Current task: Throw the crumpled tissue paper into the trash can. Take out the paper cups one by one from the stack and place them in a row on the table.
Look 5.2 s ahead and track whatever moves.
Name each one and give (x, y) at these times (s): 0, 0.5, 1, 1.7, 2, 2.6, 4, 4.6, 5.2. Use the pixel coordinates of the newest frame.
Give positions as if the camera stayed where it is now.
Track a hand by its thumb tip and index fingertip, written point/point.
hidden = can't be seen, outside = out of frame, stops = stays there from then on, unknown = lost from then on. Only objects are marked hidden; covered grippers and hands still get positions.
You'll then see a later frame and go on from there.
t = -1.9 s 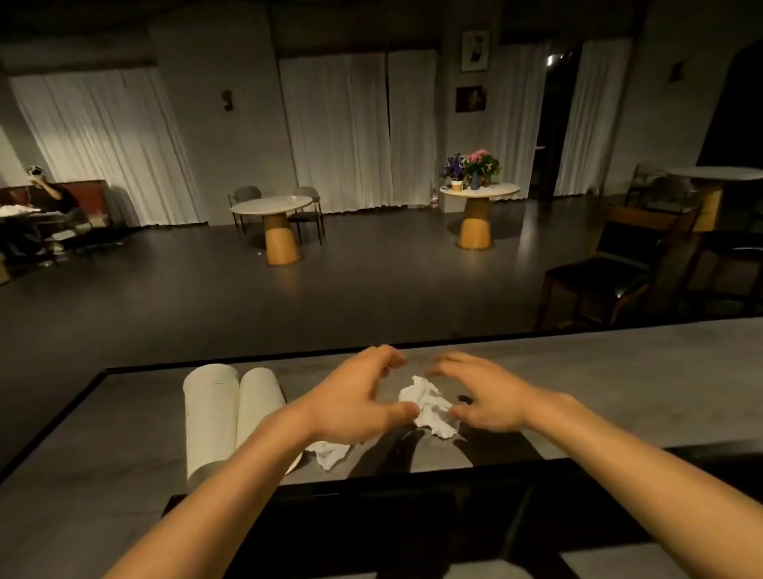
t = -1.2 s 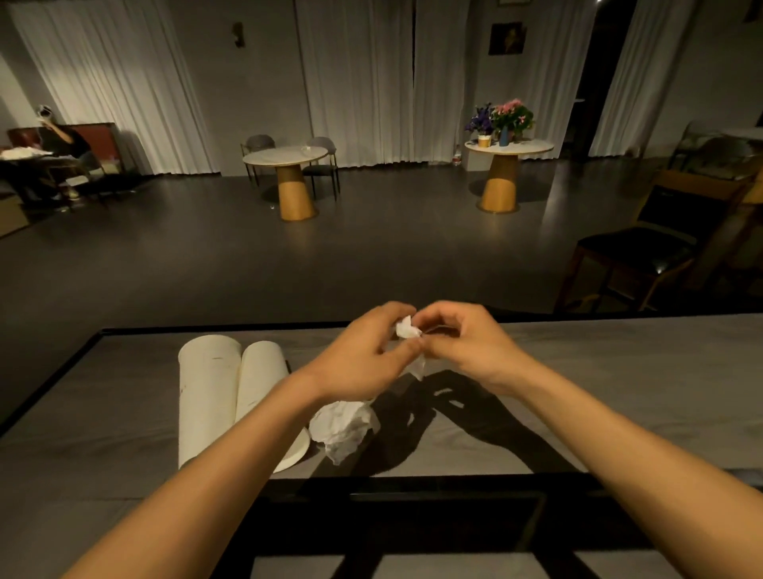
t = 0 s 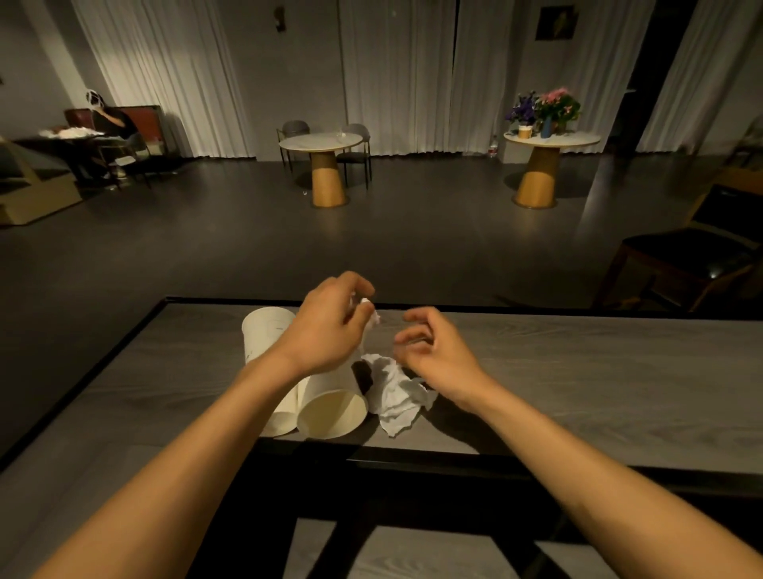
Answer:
crumpled white tissue: (367, 316) (343, 351) (709, 534) hidden hidden outside outside hidden hidden
crumpled white tissue: (397, 394) (431, 365) outside hidden hidden outside outside hidden hidden
left hand: (371, 300)/(372, 291) (349, 344)/(357, 335) outside unknown
right hand: (389, 354)/(396, 316) (427, 383)/(416, 376) outside unknown

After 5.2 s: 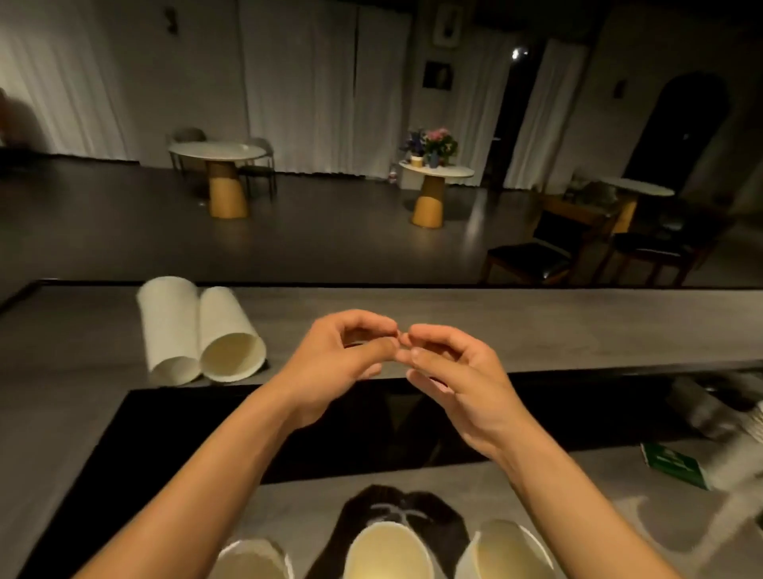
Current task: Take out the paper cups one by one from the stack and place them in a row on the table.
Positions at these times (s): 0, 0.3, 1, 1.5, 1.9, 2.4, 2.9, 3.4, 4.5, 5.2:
white paper cup with faint print: (170, 331) (170, 331) (150, 318) (112, 302) (47, 310) (51, 313) (41, 317) stops
white paper cup with black logo: (229, 334) (229, 334) (230, 331) (191, 302) (154, 311) (136, 307) (125, 311) stops
stack of white paper cups: (507, 554) (507, 554) (507, 554) (507, 554) (507, 554) (507, 554) (507, 554) (507, 554) (495, 427) (211, 368)
left hand: (395, 346)/(397, 332) (222, 338)/(233, 310) (187, 314)/(155, 311) (139, 322)/(110, 286) (75, 352)/(50, 294) (73, 384)/(58, 338) (81, 392)/(54, 383) (424, 522)/(406, 441) (497, 398)/(463, 338) (264, 331)/(247, 285)
right hand: (410, 352)/(408, 330) (261, 343)/(235, 310) (242, 336)/(199, 292) (184, 325)/(183, 277) (135, 348)/(153, 303) (113, 367)/(145, 314) (225, 389)/(253, 339) (454, 503)/(440, 445) (477, 415)/(478, 331) (268, 319)/(274, 319)

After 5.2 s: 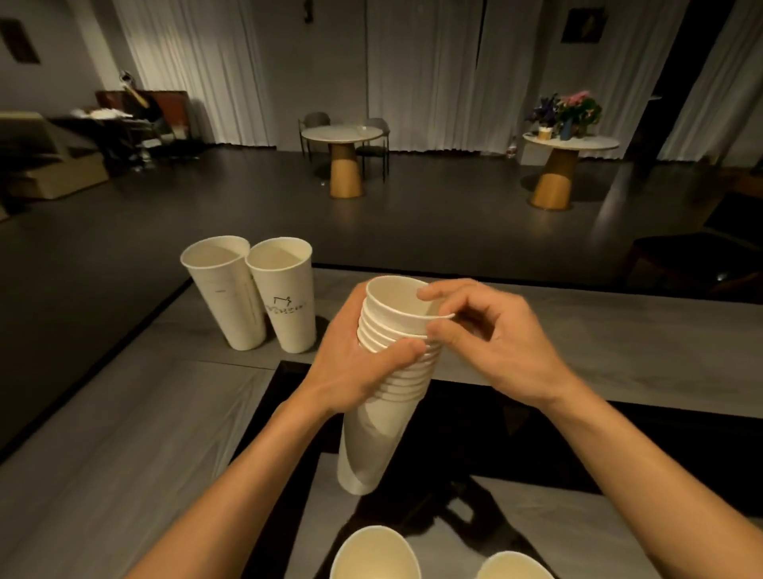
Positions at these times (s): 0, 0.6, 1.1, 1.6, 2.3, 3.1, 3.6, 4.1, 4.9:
stack of white paper cups: (386, 382) (337, 416) (321, 423) (345, 420) (373, 428) (376, 435) (428, 438) (444, 442) (437, 442)
white paper cup with green lettering: hidden (388, 292) (360, 292) stops
white paper cup with green lettering: hidden hidden hidden hidden (420, 322) (423, 298) stops
white paper cup with black logo: hidden hidden hidden hidden hidden hidden hidden (509, 328) (502, 307)
left hand: (422, 340)/(401, 286) (366, 364)/(353, 322) (353, 375)/(344, 342) (379, 373)/(371, 339) (413, 376)/(404, 339) (419, 383)/(400, 351) (487, 400)/(462, 353) (502, 380)/(480, 340) (498, 382)/(462, 351)
right hand: (425, 326)/(431, 327) (371, 305)/(384, 271) (337, 311)/(365, 262) (391, 377)/(374, 382) (416, 344)/(445, 292) (415, 317)/(466, 266) (476, 395)/(469, 402) (512, 354)/(540, 289) (479, 329)/(512, 285)

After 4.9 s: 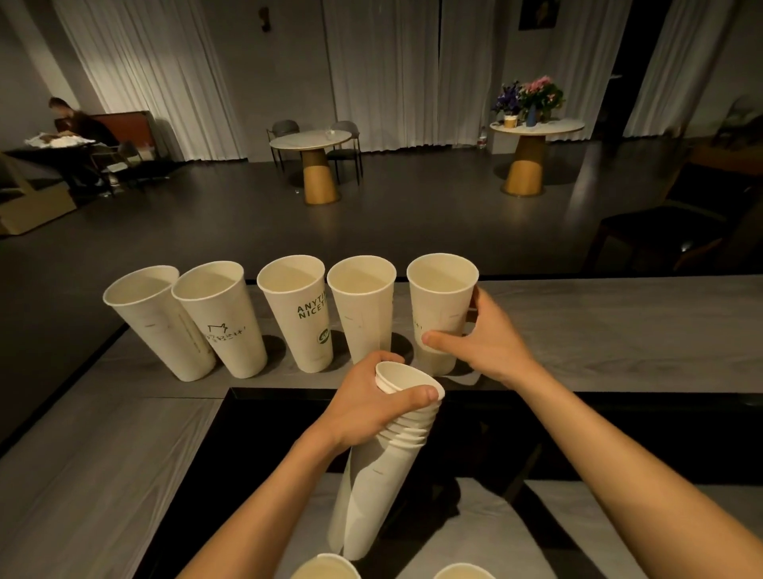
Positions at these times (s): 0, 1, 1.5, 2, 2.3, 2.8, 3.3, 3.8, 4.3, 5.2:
stack of white paper cups: (384, 456) (499, 456) (511, 437) (476, 458) (483, 450) (469, 454) (495, 452) (510, 456) (523, 465) (561, 457)
white paper cup with small print: hidden hidden (551, 394) (546, 370) (553, 348) (528, 316) stops
white paper cup with black logo: hidden hidden hidden hidden hidden hidden hidden (581, 355) (636, 320) (623, 311)
left hand: (433, 391)/(406, 359) (538, 421)/(515, 357) (566, 436)/(555, 378) (539, 428)/(514, 370) (538, 407)/(510, 358) (526, 412)/(484, 362) (550, 404)/(508, 364) (582, 416)/(551, 360) (599, 417)/(555, 368) (643, 410)/(581, 357)
right hand: (421, 335)/(453, 286) (528, 429)/(513, 372) (538, 407)/(518, 372) (559, 365)/(538, 311) (531, 384)/(524, 339) (499, 336)/(525, 288) (550, 391)/(525, 377) (604, 374)/(619, 366) (642, 324)/(642, 289) (627, 423)/(602, 421)

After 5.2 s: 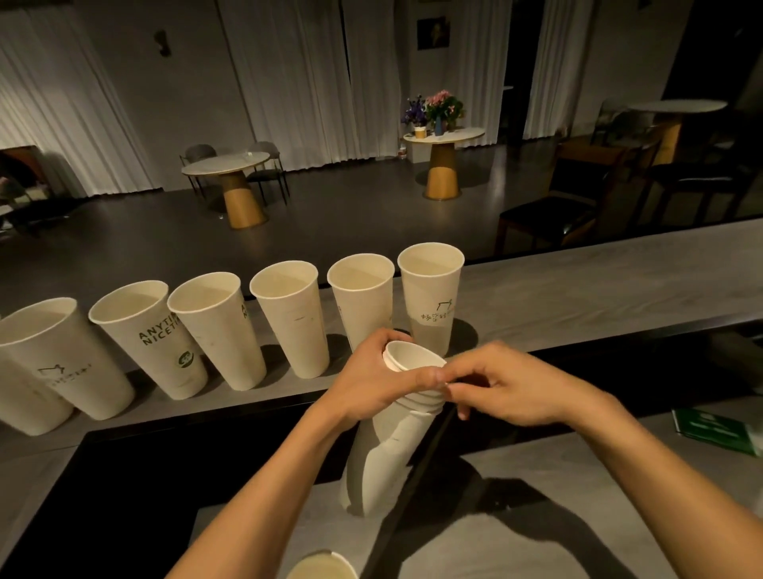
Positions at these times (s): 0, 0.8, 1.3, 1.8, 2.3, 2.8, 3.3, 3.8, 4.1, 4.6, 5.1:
stack of white paper cups: (391, 430) (419, 428) (414, 431) (414, 422) (428, 422) (430, 435) (451, 428) (457, 419) (462, 419) (471, 414) (489, 392)
white paper cup with black logo: hidden (482, 315) (530, 280) (497, 286) stops
white paper cup with faint print: hidden hidden hidden hidden (471, 354) (512, 337) (595, 285) (571, 278) (577, 273) stops
left hand: (440, 374)/(414, 338) (469, 376)/(453, 339) (470, 374)/(439, 344) (466, 377)/(440, 346) (499, 393)/(476, 350) (493, 405)/(476, 354) (512, 390)/(480, 336) (510, 394)/(479, 344) (513, 398)/(482, 346) (551, 414)/(520, 351) (561, 403)/(533, 338)
right hand: (438, 388)/(421, 391) (492, 325)/(520, 284) (508, 293)/(541, 256) (480, 305)/(510, 267) (448, 352)/(468, 359) (523, 312)/(522, 274) (558, 309)/(576, 271) (537, 304)/(572, 271) (560, 302)/(605, 283) (486, 360)/(499, 363) (509, 349)/(517, 358)

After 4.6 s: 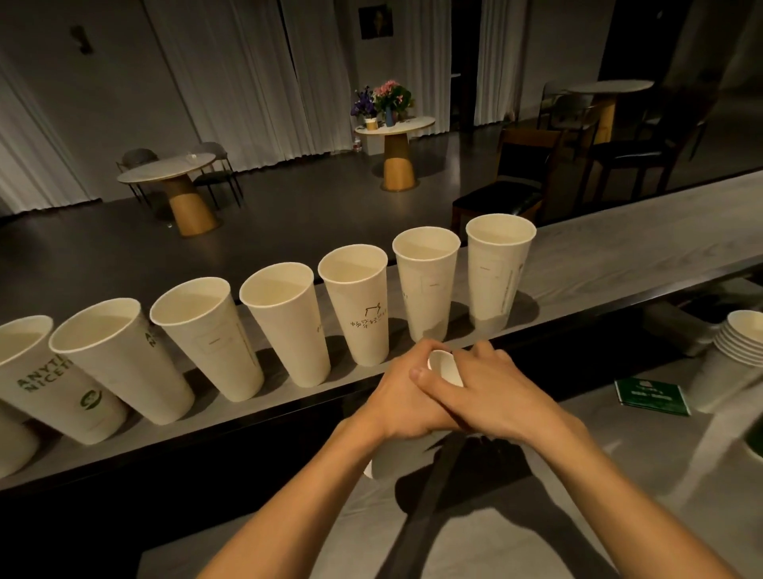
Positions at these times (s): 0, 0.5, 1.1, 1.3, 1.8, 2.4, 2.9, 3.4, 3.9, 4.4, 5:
stack of white paper cups: (405, 424) (422, 399) (410, 432) (422, 427) (426, 417) (440, 411) (487, 392) (510, 389) (516, 377) (496, 414) (508, 406)
white paper cup with black logo: (445, 369) (449, 361) (483, 343) (502, 327) (582, 253) (554, 253) stops
white paper cup with faint print: hidden hidden hidden hidden hidden hidden (522, 353) (550, 345) (557, 338) (597, 329) (659, 282)
left hand: (480, 417)/(453, 351) (490, 403)/(463, 338) (472, 404)/(457, 352) (488, 391)/(470, 341) (488, 401)/(457, 347) (500, 400)/(470, 344) (555, 395)/(542, 350) (579, 395)/(573, 350) (565, 408)/(546, 322) (522, 429)/(536, 359) (549, 422)/(546, 352)
right hand: (414, 367)/(435, 364) (438, 352)/(450, 359) (504, 316)/(524, 261) (475, 361)/(489, 316) (545, 262)/(594, 233) (520, 275)/(560, 247) (501, 345)/(519, 344) (529, 335)/(546, 334) (544, 324)/(557, 323) (636, 292)/(611, 272) (622, 302)/(637, 274)

